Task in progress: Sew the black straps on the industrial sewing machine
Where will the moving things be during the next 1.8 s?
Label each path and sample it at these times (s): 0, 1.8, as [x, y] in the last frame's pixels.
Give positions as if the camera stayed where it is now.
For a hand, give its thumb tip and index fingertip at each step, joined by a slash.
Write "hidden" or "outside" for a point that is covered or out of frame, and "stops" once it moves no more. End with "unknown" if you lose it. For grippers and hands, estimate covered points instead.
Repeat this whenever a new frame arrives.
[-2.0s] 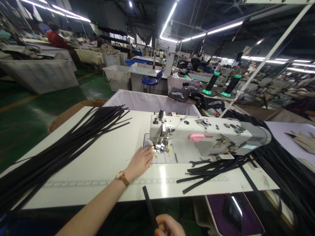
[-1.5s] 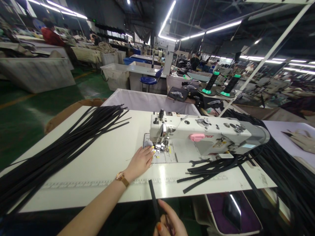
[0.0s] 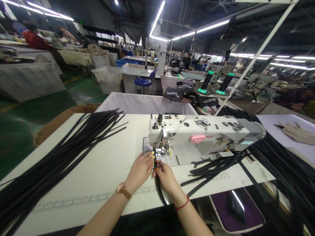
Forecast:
black strap: [158, 185] [159, 172]
left hand: [151, 164]/[156, 158] [144, 139]/[141, 140]
right hand: [156, 169]/[153, 165] [166, 179]/[163, 187]

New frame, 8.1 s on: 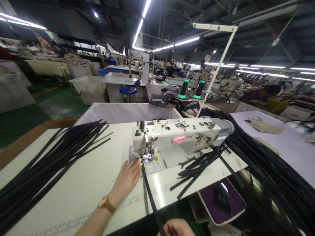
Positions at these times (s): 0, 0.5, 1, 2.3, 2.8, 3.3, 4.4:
black strap: hidden hidden [148, 198] hidden hidden hidden [127, 133]
black strap: hidden hidden hidden [189, 176] [166, 182] [137, 189] [138, 186]
small dark thread snips: hidden hidden [170, 231] [195, 176] [177, 187] [152, 202] [152, 199]
left hand: [140, 172]/[143, 165] [140, 172]/[144, 165] [140, 172]/[143, 165] [139, 171]/[143, 164] [139, 170]/[143, 163] [139, 170]/[143, 163] [140, 154]/[140, 153]

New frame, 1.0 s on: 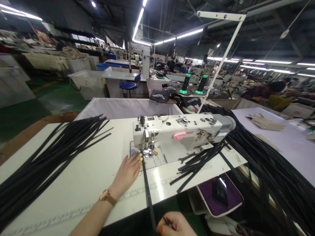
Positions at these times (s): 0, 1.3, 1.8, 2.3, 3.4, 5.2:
black strap: [148, 191] hidden hidden hidden [127, 128] hidden
black strap: hidden [189, 171] [166, 176] [137, 182] [138, 180] [150, 202]
small dark thread snips: [169, 222] [195, 171] [176, 182] [152, 195] [152, 193] outside
left hand: [140, 166]/[143, 160] [139, 165]/[143, 159] [139, 165]/[143, 158] [139, 165]/[143, 158] [140, 149]/[140, 148] [126, 197]/[132, 184]
right hand: [156, 226]/[160, 230] [202, 171]/[195, 167] unknown

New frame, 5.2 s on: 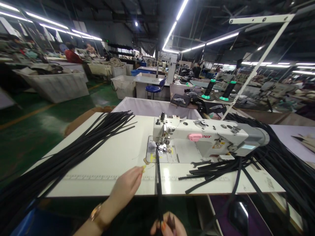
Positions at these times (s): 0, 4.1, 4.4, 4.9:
black strap: [159, 187] hidden hidden [158, 177]

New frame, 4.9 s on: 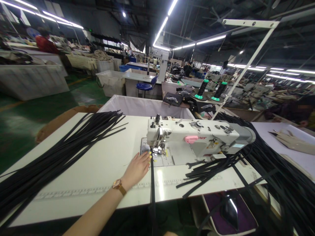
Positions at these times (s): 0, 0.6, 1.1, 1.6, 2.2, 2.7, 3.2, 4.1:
black strap: [153, 184] [153, 175] [152, 166] hidden hidden hidden hidden hidden
black strap: hidden [151, 192] [149, 184] [148, 186] [148, 185] [149, 183] [153, 182] [152, 183]

